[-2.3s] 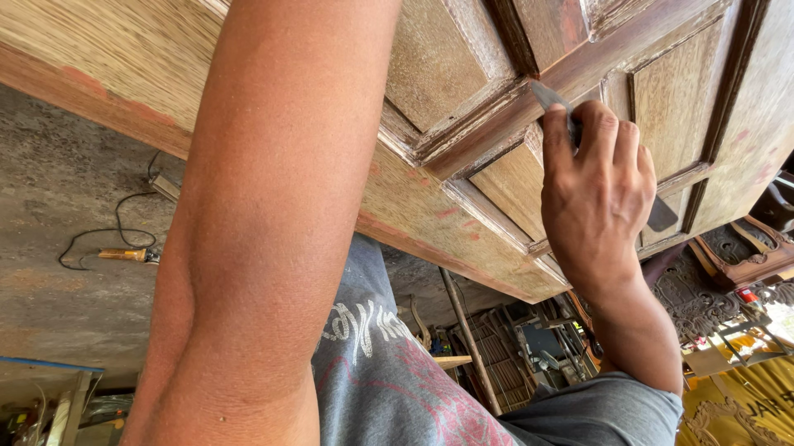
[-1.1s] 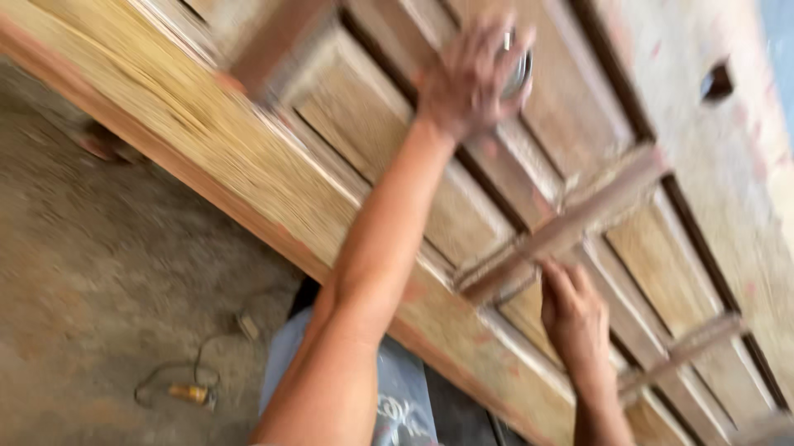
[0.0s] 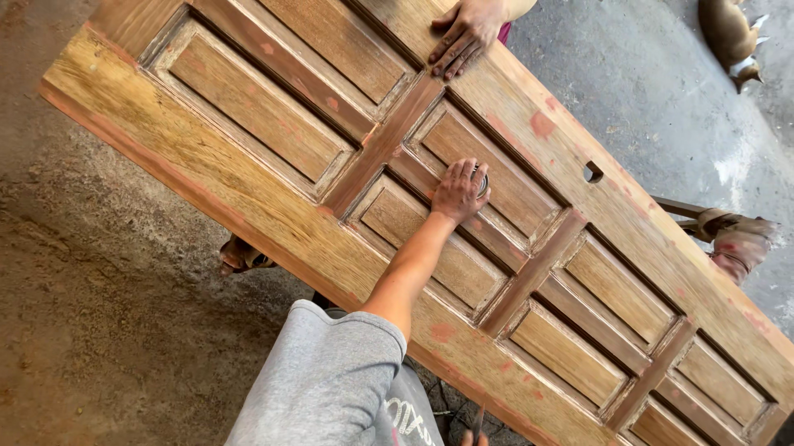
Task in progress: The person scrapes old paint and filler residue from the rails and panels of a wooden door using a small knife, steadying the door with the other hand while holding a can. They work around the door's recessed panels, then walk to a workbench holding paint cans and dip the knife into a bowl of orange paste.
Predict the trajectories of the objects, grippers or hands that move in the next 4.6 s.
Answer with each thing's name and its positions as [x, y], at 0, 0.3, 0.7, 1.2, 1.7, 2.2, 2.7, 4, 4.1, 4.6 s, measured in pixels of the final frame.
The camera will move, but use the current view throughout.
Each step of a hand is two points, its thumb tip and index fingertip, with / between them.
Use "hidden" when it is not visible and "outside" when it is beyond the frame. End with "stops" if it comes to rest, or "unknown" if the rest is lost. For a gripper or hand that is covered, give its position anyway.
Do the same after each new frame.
small knife: [479, 425] [486, 436] [505, 373] [504, 270] outside outside outside [454, 123] [449, 124] [439, 116]
round metal can lid with yellow face: [476, 183] [480, 183] [374, 192] [309, 64] [330, 11] [337, 18] [335, 24] [315, 14] stops
left hand: [491, 188]/[486, 160] [497, 188]/[490, 159] [395, 191]/[392, 171] [333, 62]/[308, 30] [347, 13]/outside [350, 22]/outside [349, 30]/outside [326, 21]/outside stops
right hand: [472, 409]/[477, 402] [472, 425]/[482, 415] [504, 395]/[510, 380] [504, 287]/[516, 272] [451, 5]/outside outside [492, 16]/[494, 4] [455, 142]/[452, 120] [453, 143]/[450, 120] [446, 137]/[440, 112]

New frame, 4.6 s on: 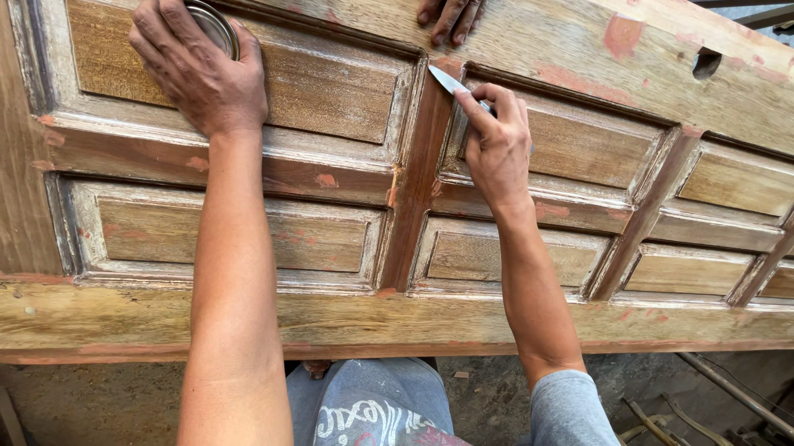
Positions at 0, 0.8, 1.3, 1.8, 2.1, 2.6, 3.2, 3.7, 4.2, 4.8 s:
small knife: [462, 92] [476, 81] [462, 85] [478, 248] [518, 360] [513, 411] [525, 426] outside [628, 416] outside
round metal can lid with yellow face: [208, 33] [210, 31] [209, 30] [192, 13] [183, 34] [527, 297] [638, 323] [745, 331] [755, 324] hidden
left hand: [231, 27]/outside [232, 27]/outside [226, 30]/outside [215, 14]/outside [224, 48]/[190, 26] [538, 302]/[530, 281] [651, 331]/[648, 308] [750, 340]/[754, 322] [763, 328]/[758, 317] [718, 330]/[711, 328]
right hand: [483, 117]/[463, 87] [490, 110]/[477, 77] [485, 108]/[467, 79] [486, 263]/[486, 252] [513, 368]/[516, 359] [512, 406]/[503, 409] [527, 419]/[516, 413] [588, 444]/[575, 440] [634, 407]/[616, 413] outside

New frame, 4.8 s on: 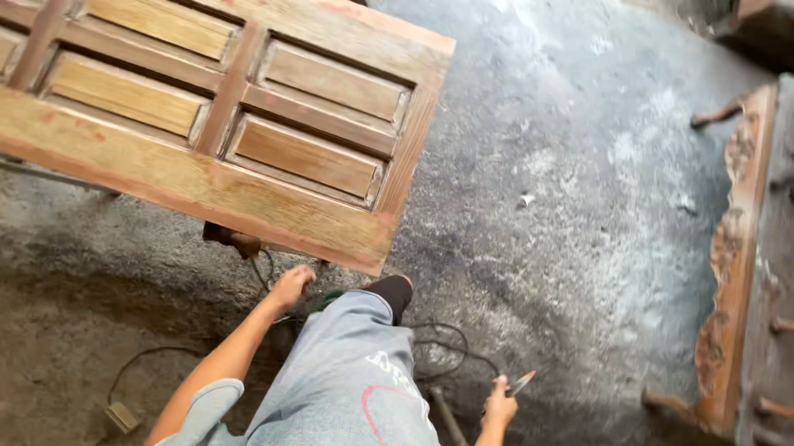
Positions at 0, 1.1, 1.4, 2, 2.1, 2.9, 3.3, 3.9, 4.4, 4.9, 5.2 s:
small knife: [517, 385] [505, 115] [474, 59] [448, 41] [447, 41] [436, 75] [449, 15] outside outside outside outside
round metal can lid with yellow face: hidden [374, 301] [381, 289] [384, 275] [384, 276] [365, 326] [377, 269] [393, 193] [405, 138] hidden hidden
paneled wooden door: [223, 99] [243, 61] [260, 41] [229, 40] [224, 45] [241, 15] outside outside outside outside outside
left hand: [311, 270]/[316, 275] [351, 274]/[365, 281] [344, 278]/[354, 272] [345, 283]/[345, 273] [345, 281]/[344, 271] [336, 312]/[332, 309] [353, 248]/[343, 259] outside [382, 98]/[393, 108] [417, 55]/[430, 66] [393, 113]/[395, 126]
right hand: [503, 367]/[493, 376] [492, 117]/[485, 123] [458, 59]/[454, 68] [429, 36]/[434, 50] [428, 36]/[435, 51] [416, 72]/[427, 85] [414, 87]/[424, 101] outside outside outside outside

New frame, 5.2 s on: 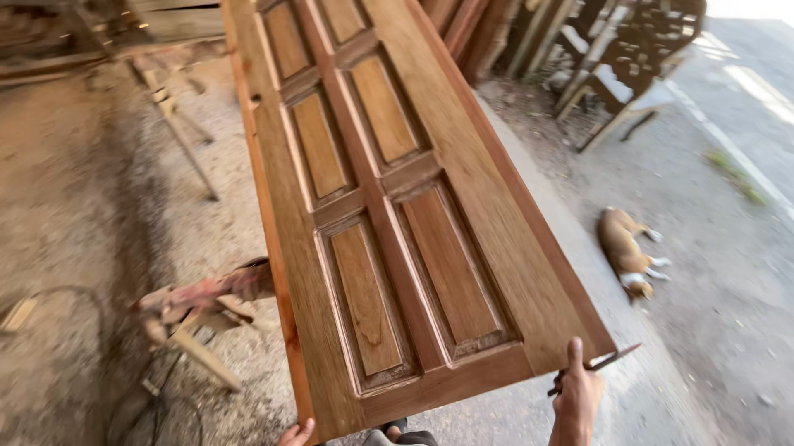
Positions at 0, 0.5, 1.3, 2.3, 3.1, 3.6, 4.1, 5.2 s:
small knife: [602, 363] [446, 402] [500, 441] outside [494, 392] [370, 325] [203, 386] [211, 361]
paneled wooden door: [378, 186] [279, 226] [286, 282] [273, 259] stops
left hand: [324, 396]/[327, 400] outside outside outside outside outside outside outside
right hand: [576, 339]/[571, 357] [432, 364]/[429, 383] [489, 416]/[477, 425] [463, 445]/outside [487, 402]/[491, 391] [375, 342]/[373, 331] [198, 401]/[210, 382] [206, 368]/[218, 354]

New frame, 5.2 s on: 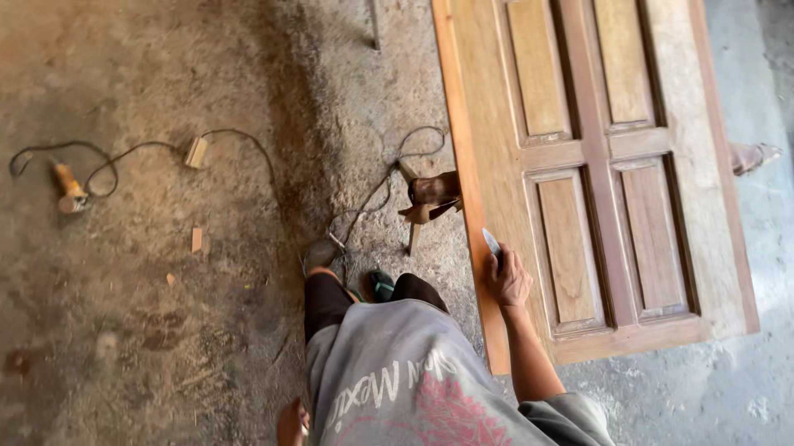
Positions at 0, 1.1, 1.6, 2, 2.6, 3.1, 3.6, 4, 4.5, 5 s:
small knife: [494, 248] [461, 102] [472, 56] [469, 87] [467, 24] [475, 11] [471, 17] [470, 19] [473, 12] [462, 30]
round metal can lid with yellow face: [304, 426] [222, 90] [277, 9] outside outside stops
left hand: [299, 374]/[305, 380] [223, 76]/[238, 95] [270, 12]/[277, 22] outside outside outside outside outside outside outside
right hand: [491, 254]/[500, 242] [451, 105]/[461, 99] [461, 57]/[472, 59] [458, 85]/[468, 89] [459, 27]/[474, 27] [467, 14]/[480, 16] [465, 18]/[477, 21] [466, 22]/[478, 22] [467, 16]/[479, 15] [456, 28]/[463, 39]

